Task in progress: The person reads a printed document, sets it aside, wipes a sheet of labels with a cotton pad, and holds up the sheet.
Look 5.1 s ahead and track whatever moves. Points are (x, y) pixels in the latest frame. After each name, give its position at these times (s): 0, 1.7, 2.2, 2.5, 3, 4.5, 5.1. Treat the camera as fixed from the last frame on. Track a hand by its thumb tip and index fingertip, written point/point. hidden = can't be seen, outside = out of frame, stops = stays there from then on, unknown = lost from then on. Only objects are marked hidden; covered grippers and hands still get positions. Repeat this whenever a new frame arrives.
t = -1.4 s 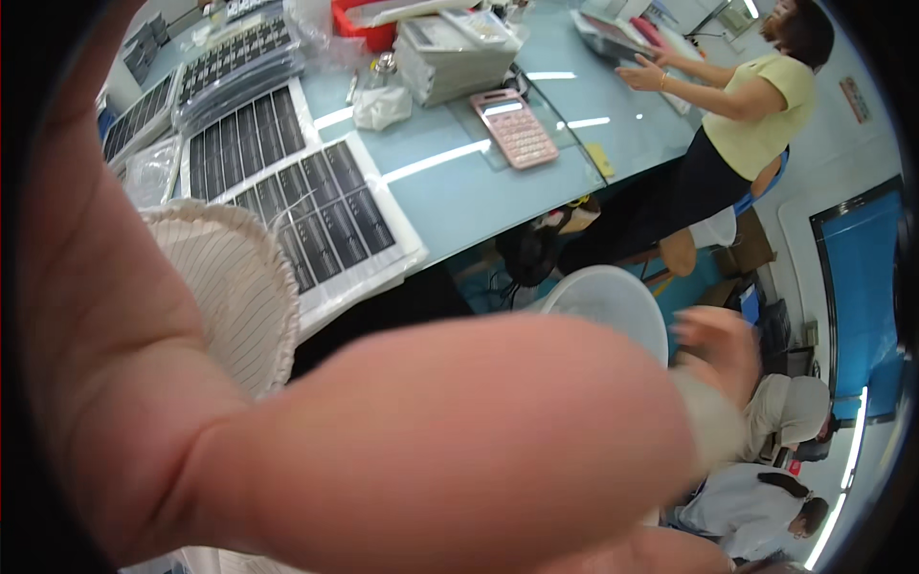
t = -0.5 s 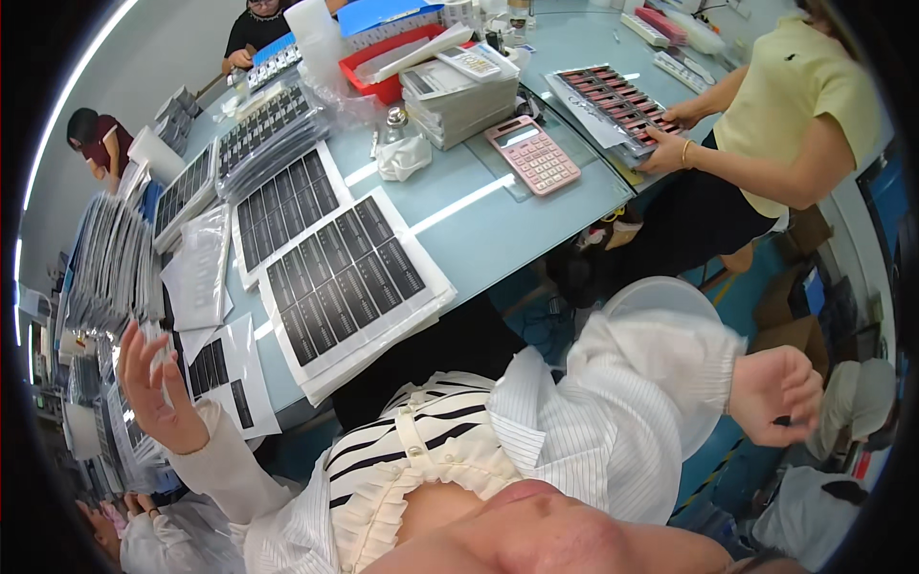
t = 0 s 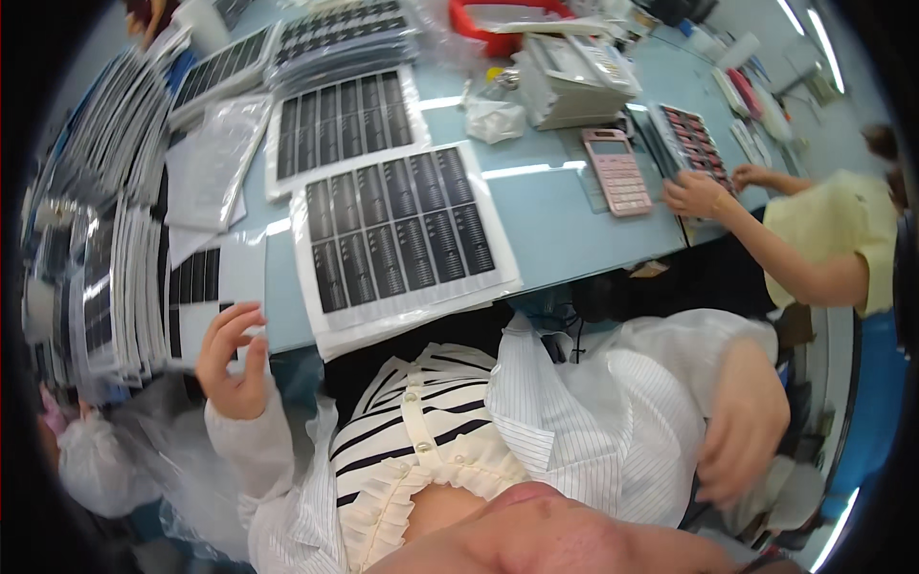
left hand: (261, 336)/(257, 317) (285, 238)/(285, 217) (292, 242)/(277, 213) (283, 237)/(274, 217) (297, 224)/(298, 230) (294, 229)/(299, 229) (283, 234)/(287, 239)
right hand: (757, 474)/(740, 493) (475, 201)/(476, 172) (478, 206)/(479, 177) (477, 208)/(485, 192) (475, 183)/(476, 179) (468, 179)/(478, 190) (476, 183)/(484, 194)

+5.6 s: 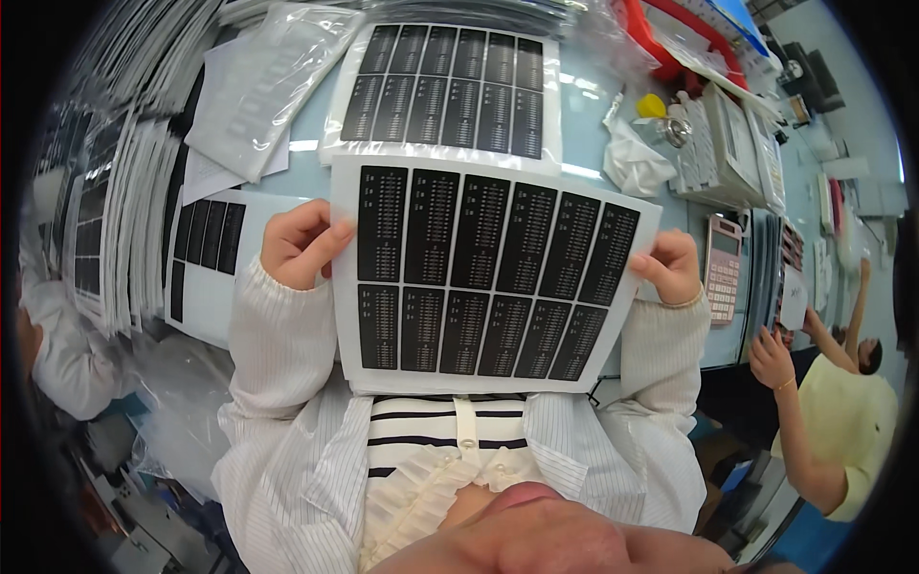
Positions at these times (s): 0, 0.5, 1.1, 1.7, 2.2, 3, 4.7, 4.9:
sheet of black labels: (485, 284) (476, 284) (476, 281) (487, 276) (485, 268) (454, 279) stops
printed paper document: (208, 169) (208, 169) (208, 169) (208, 169) (208, 169) (208, 169) (213, 119) (212, 121)
left hand: (345, 225)/(348, 237) (359, 227)/(361, 233) (365, 227)/(366, 228) (381, 218)/(362, 242) (385, 203)/(373, 229) (226, 132)/(201, 131) (202, 159)/(189, 158) (202, 159)/(189, 158)
right hand: (635, 261)/(627, 261) (612, 240)/(618, 243) (719, 96)/(706, 77) (718, 91)/(715, 75) (729, 101)/(719, 80) (678, 267)/(679, 237) (286, 123)/(304, 113) (285, 121)/(305, 112)

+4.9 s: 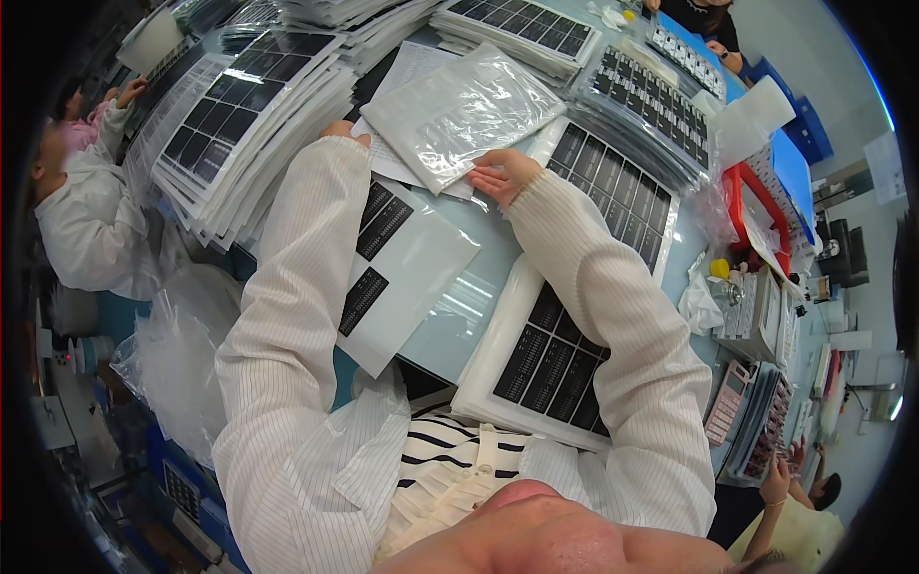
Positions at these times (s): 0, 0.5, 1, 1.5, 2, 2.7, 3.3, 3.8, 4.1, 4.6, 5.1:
clear plastic packet of white sheets: (462, 116) (452, 114) (450, 113) (468, 122) (449, 147) (442, 103) (434, 108) stops
printed paper document: (401, 115) (403, 104) (400, 101) (392, 109) (349, 115) (228, 104) (616, 227) (661, 284) (659, 292) (648, 290) (646, 285)
left hand: (365, 139)/(347, 128) (365, 138)/(349, 129) (367, 138)/(350, 131) (350, 130)/(340, 119) (279, 103)/(276, 97) (133, 212)/(137, 208) (468, 236)/(470, 224) (591, 288)/(591, 278) (615, 264)/(612, 261) (597, 265)/(595, 263) (596, 267)/(595, 265)
right hand: (478, 162)/(486, 161) (457, 149)/(464, 153) (445, 141)/(449, 146) (495, 139)/(501, 147) (496, 159)/(498, 159) (464, 124)/(481, 130) (679, 277)/(669, 257) (712, 317)/(704, 304) (701, 328)/(695, 316) (693, 326)/(687, 311) (693, 325)/(685, 311)

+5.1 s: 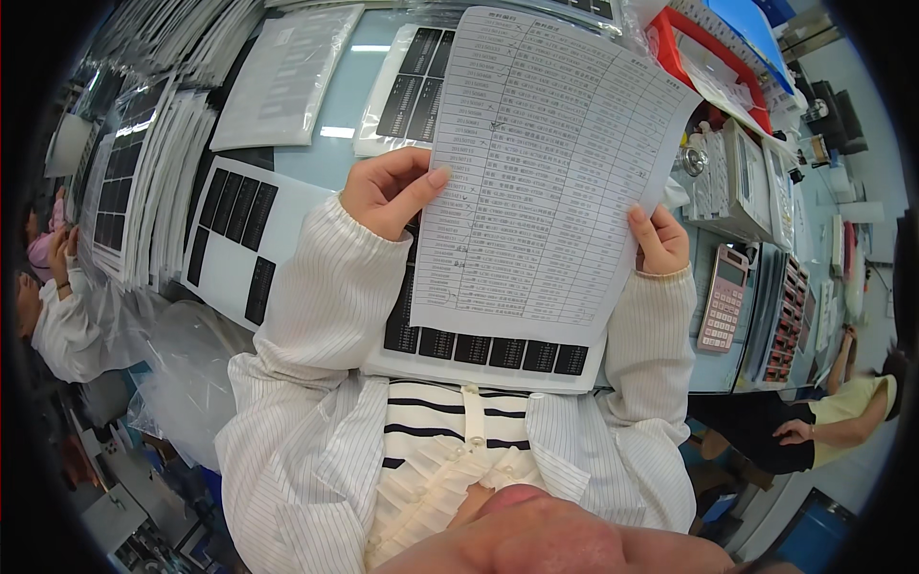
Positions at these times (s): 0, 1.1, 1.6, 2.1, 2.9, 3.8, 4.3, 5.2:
printed paper document: (543, 175) (529, 201) (525, 201) (528, 200) (521, 199) (517, 201) (520, 199) (516, 210)
left hand: (444, 176)/(453, 173) (428, 159)/(435, 152) (428, 158)/(436, 155) unknown
right hand: (636, 212)/(625, 196) (623, 222)/(612, 208) stops

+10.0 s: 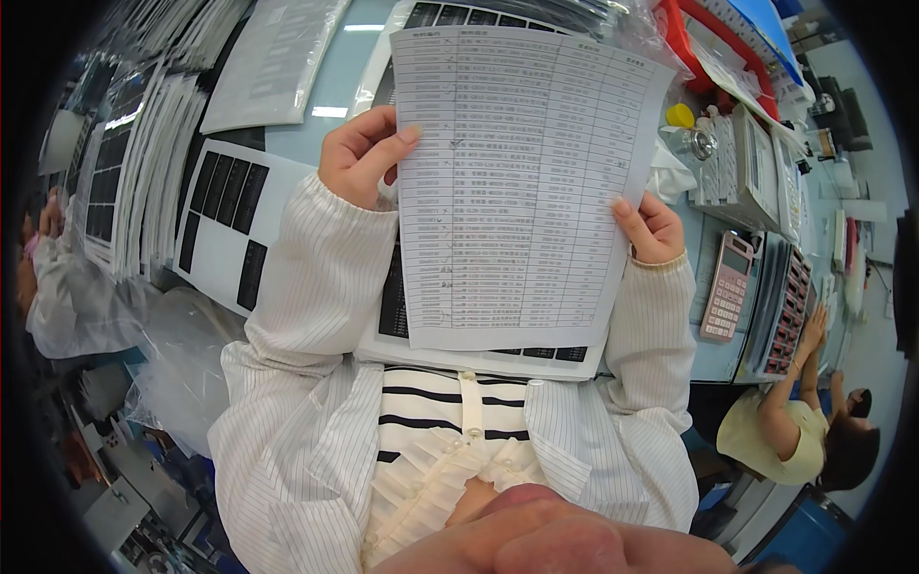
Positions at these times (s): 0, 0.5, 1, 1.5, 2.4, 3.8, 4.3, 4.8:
printed paper document: (520, 188) (515, 204) stops
left hand: (412, 131)/(421, 123) (368, 94)/(372, 80) (390, 115)/(392, 78) (389, 127)/(396, 76) (391, 133)/(398, 75) (391, 144)/(399, 73) stops

